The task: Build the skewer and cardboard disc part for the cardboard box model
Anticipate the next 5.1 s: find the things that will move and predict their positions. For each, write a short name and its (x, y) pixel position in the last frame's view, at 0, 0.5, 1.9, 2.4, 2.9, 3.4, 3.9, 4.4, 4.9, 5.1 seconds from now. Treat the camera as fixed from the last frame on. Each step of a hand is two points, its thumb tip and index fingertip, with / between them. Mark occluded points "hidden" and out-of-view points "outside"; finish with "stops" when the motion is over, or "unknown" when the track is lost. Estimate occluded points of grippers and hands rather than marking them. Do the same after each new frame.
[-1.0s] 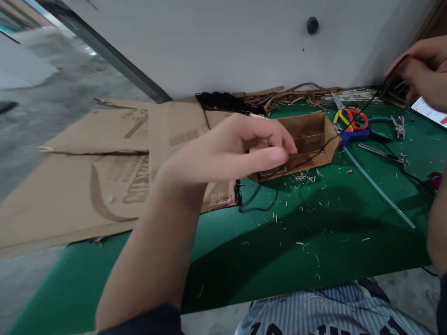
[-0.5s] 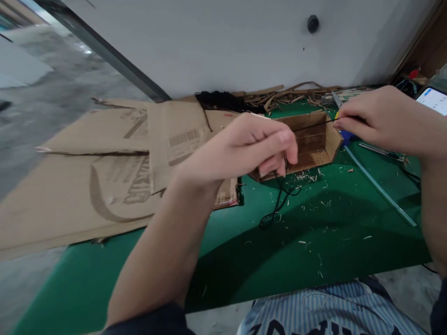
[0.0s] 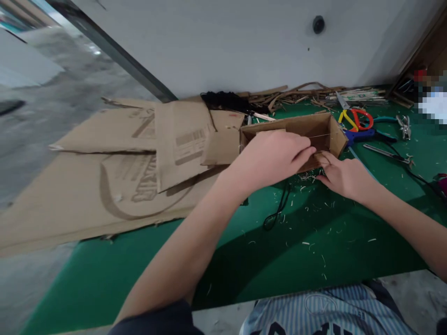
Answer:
open cardboard box model: (292, 144) (292, 143) (289, 140) (289, 140) (292, 138) (310, 108) (287, 145) stops
black cord: (284, 194) (284, 194) (286, 192) (289, 181) (290, 174) (293, 156) (284, 166) hidden hidden hidden
left hand: (310, 148)/(296, 162) (307, 155)/(296, 164) (307, 156)/(296, 163) (293, 127)/(286, 123) (270, 116)/(271, 121) (263, 90)/(268, 88) (265, 119)/(267, 125) (336, 160)/(338, 162) (304, 172)/(287, 178) (309, 184)/(298, 179)
right hand: (319, 175)/(320, 162) (324, 165)/(332, 167) (321, 155)/(328, 147) (318, 154)/(319, 140) (321, 151)/(322, 138) (331, 137)/(340, 108) (328, 155)/(321, 150) (306, 182)/(300, 173) (325, 157)/(317, 158) (324, 162)/(311, 151)

